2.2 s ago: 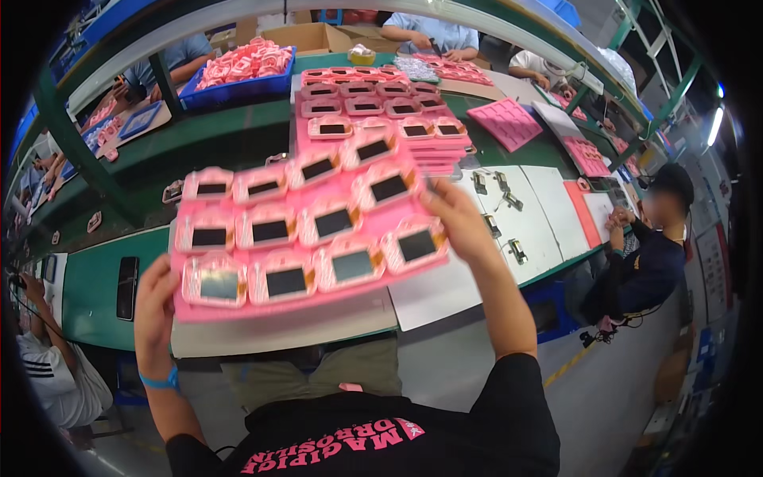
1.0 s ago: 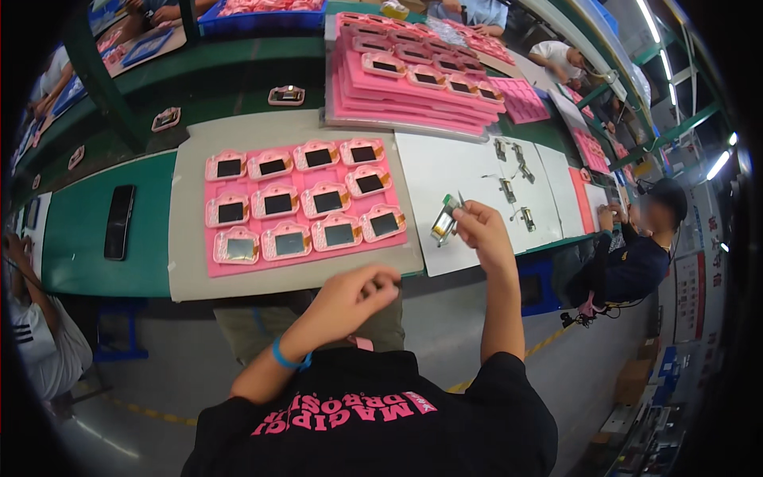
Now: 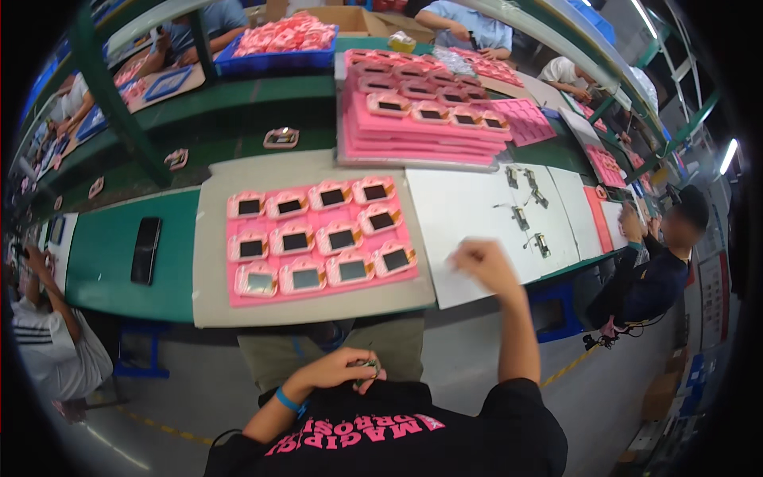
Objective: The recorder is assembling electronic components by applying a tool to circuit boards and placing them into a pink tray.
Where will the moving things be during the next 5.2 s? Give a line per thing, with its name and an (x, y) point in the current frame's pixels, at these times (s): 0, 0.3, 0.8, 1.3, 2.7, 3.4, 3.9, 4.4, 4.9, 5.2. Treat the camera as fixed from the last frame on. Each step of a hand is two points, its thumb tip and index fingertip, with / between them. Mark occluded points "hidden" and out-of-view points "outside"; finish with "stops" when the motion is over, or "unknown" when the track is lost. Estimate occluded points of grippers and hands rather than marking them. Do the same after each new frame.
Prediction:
empty pink foam tray: (522, 122) (520, 114) (516, 107) (541, 117) (585, 162) stops
metal tweezers: hidden hidden hidden (540, 136) hidden (425, 261) (441, 276) (429, 284) (426, 285) (417, 281)
green circuit board with battery: (365, 367) (373, 339) hidden hidden (386, 354) (360, 328) (406, 245) (406, 238) (404, 237) (399, 255)
left hand: (372, 373)/(374, 381) (372, 348)/(370, 357) (365, 330)/(371, 343) (340, 365)/(345, 372) (389, 362)/(395, 361) (374, 331)/(377, 333) (410, 259)/(398, 244) (409, 254)/(397, 236) (407, 255)/(397, 235) (403, 271)/(401, 265)
right hand: (453, 258)/(455, 264) (512, 137)/(516, 144) (514, 129)/(520, 126) (544, 141)/(551, 135) (546, 183)/(538, 178) (423, 266)/(417, 254) (439, 274)/(424, 276) (425, 273)/(420, 287) (424, 277)/(419, 292) (422, 288)/(416, 302)

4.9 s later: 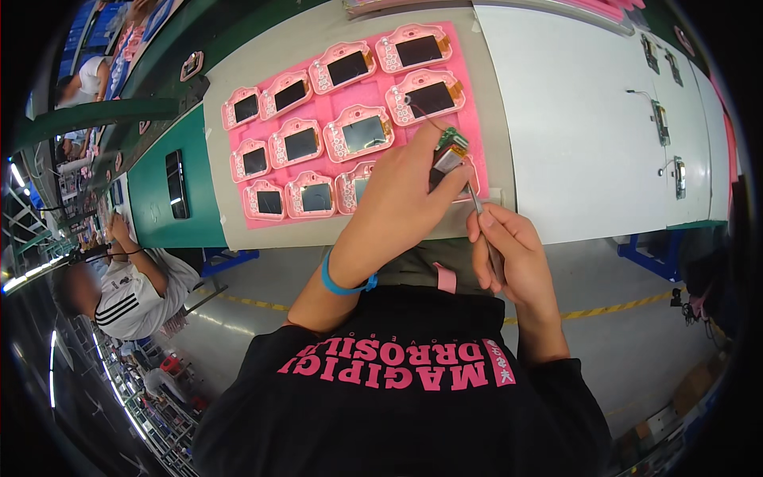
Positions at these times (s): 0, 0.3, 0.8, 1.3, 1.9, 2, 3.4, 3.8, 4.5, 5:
metal tweezers: (484, 227) (472, 216) (472, 215) (491, 222) (478, 184) (480, 183) (593, 237) (519, 263) (383, 297) (439, 254)
green circuit board with battery: (448, 155) (429, 195) (428, 194) (454, 194) (453, 193) (456, 192) (265, 36) (183, 84) stops
green circuit board with battery: (678, 178) (678, 178) (678, 178) (678, 178) (678, 178) (678, 178) (678, 178) (665, 177) (329, 288) (336, 215)
pink casing with screen: hidden (456, 180) (455, 179) (479, 189) (464, 178) (466, 176) (266, 37) (183, 84) stops
left hand: (460, 175)/(450, 136) (445, 208)/(448, 189) (445, 207)/(448, 197) (473, 200)/(473, 189) (440, 208)/(441, 186) (442, 205)/(443, 174) (263, 60)/(253, 41) (228, 108)/(217, 76) (352, 276)/(371, 250) (376, 212)/(374, 211)
right hand: (485, 211)/(471, 237) (477, 231)/(464, 250) (474, 233)/(466, 242) (489, 246)/(478, 250) (485, 197)/(474, 167) (487, 194)/(475, 165) (576, 227)/(573, 214) (662, 189)/(668, 187) (382, 297)/(379, 274) (438, 250)/(425, 245)

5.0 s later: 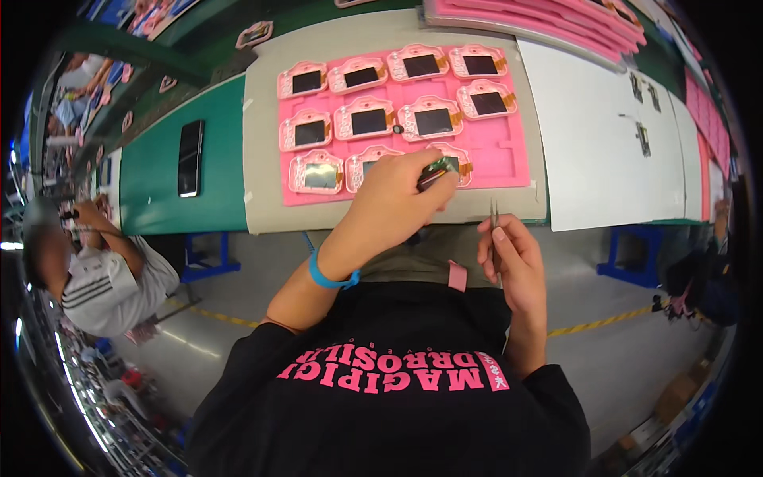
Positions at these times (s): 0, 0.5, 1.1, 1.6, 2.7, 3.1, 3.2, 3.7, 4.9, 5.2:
metal tweezers: (495, 233) (481, 203) (475, 196) (468, 199) (467, 204) (471, 210) (484, 210) (495, 177) (571, 192) (635, 171)
green circuit board with battery: (436, 172) (457, 137) (458, 133) (452, 152) (451, 147) (460, 155) (474, 153) (485, 160) (383, 10) (366, 1)
pink casing with screen: (453, 167) (453, 167) (453, 167) (463, 167) (462, 166) (469, 165) (483, 162) (487, 157) (383, 15) (364, 4)
left hand: (455, 182)/(446, 186) (457, 160)/(451, 141) (457, 163)/(451, 139) (446, 181)/(449, 171) (444, 182)/(446, 177) (460, 184)/(456, 184) (475, 182)/(474, 181) (468, 166)/(466, 164) (367, 40)/(364, 8) (348, 35)/(346, 3)
right hand: (495, 228)/(480, 225) (480, 199)/(471, 208) (475, 197)/(468, 210) (470, 210)/(470, 219) (470, 220)/(477, 223) (473, 226)/(480, 229) (484, 225)/(489, 224) (485, 191)/(488, 162) (553, 193)/(558, 166) (623, 164)/(630, 150)

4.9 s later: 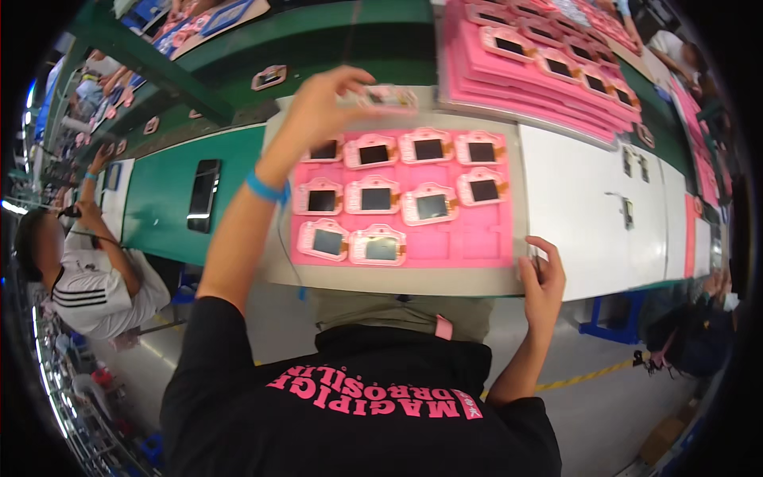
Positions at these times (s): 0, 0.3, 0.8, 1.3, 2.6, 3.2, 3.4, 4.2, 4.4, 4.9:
metal tweezers: (536, 260) (604, 231) (622, 221) hidden (420, 279) (403, 280) (391, 269) (385, 273) stops
green circuit board with battery: (384, 99) (371, 82) (306, 96) stops
green circuit board with battery: (627, 212) (627, 212) (603, 211) (279, 312) (352, 236) (370, 221) (364, 221) (344, 242) stops
pink casing with screen: (384, 100) (368, 83) (308, 96) stops
left hand: (367, 116)/(367, 83) (350, 106)/(352, 74) (378, 300)/(383, 280) (396, 294)/(407, 272) (373, 255)/(374, 253) (381, 238)/(375, 224) (374, 241)/(368, 225) (356, 258)/(356, 240) (359, 263)/(363, 248) (362, 261)/(365, 252)
right hand: (520, 261)/(526, 237) (592, 226)/(600, 212) (617, 222)/(620, 216) (416, 319)/(420, 292) (421, 288)/(409, 281) (400, 285)/(393, 283) (390, 280)/(385, 278) (384, 286)/(391, 286) stops

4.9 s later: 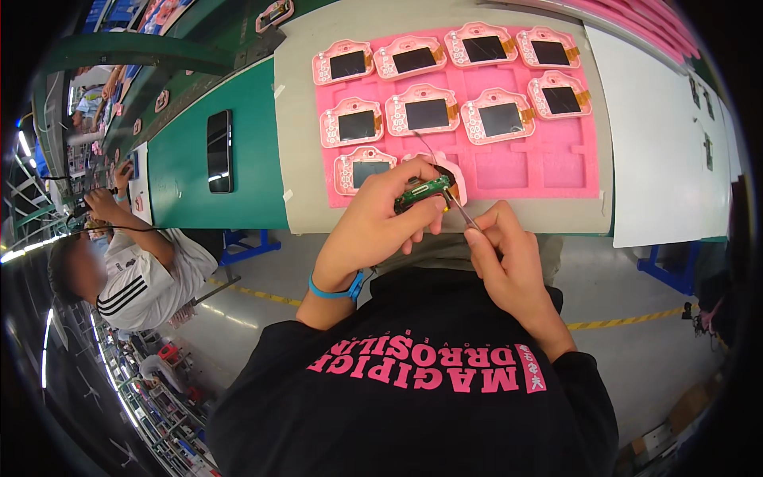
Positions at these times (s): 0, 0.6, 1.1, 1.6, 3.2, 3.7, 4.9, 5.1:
metal tweezers: (465, 215) (467, 214) (475, 211) (469, 212) (472, 215) (471, 216) (523, 194) (497, 203)
green circuit board with battery: (423, 192) (425, 192) (428, 194) (429, 195) hidden (434, 196) (498, 189) (481, 188)
pink casing with screen: (446, 178) (448, 177) (452, 177) (453, 177) hidden (456, 182) (494, 187) (480, 181)
right hand: (469, 237)/(476, 236) (473, 237)/(480, 236) (473, 236)/(482, 235) (473, 236)/(482, 235) (477, 241)/(485, 241) (476, 244)/(486, 243) (513, 218)/(518, 174) (494, 209)/(495, 171)

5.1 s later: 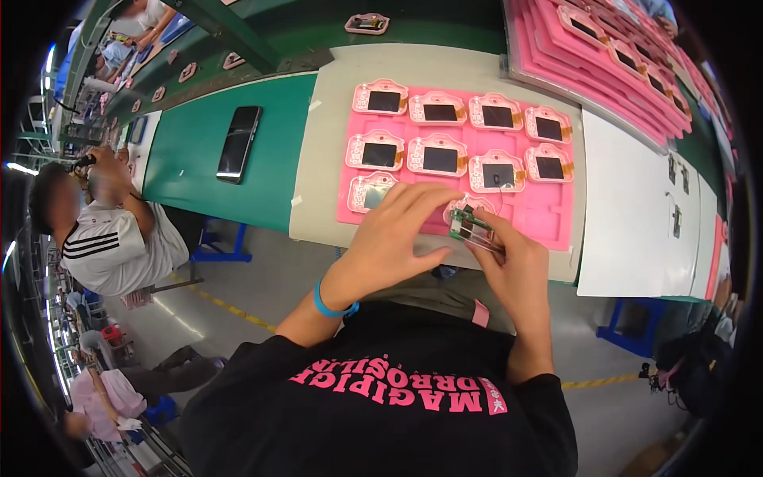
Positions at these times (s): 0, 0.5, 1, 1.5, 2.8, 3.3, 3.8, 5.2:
metal tweezers: (482, 240) (479, 230) (541, 246) (583, 231) (683, 244) (684, 286) (451, 355) (461, 238)
green circuit board with battery: (470, 224) (466, 218) (479, 217) (416, 25) (363, 33) stops
green circuit board with battery: (676, 221) (676, 221) (676, 221) (676, 221) (683, 232) (678, 277) (350, 340) (458, 180)
pink casing with screen: (470, 218) (466, 217) (480, 216) (416, 26) (363, 33) stops
pink casing with screen: (372, 194) (372, 194) (372, 194) (372, 194) (438, 244) (440, 257) (440, 257) (452, 216)
left hand: (443, 245)/(461, 189) (452, 236)/(468, 187) (451, 238)/(464, 189) (414, 45)/(402, 24) (433, 262)/(434, 259) (450, 350)/(462, 347) (422, 301)/(445, 301) (449, 216)/(443, 194)
right hand: (477, 245)/(485, 211) (468, 237)/(480, 211) (512, 249)/(533, 214) (586, 238)/(590, 222) (679, 250)/(683, 243) (674, 280)/(669, 278) (437, 344)/(445, 325) (463, 253)/(455, 258)

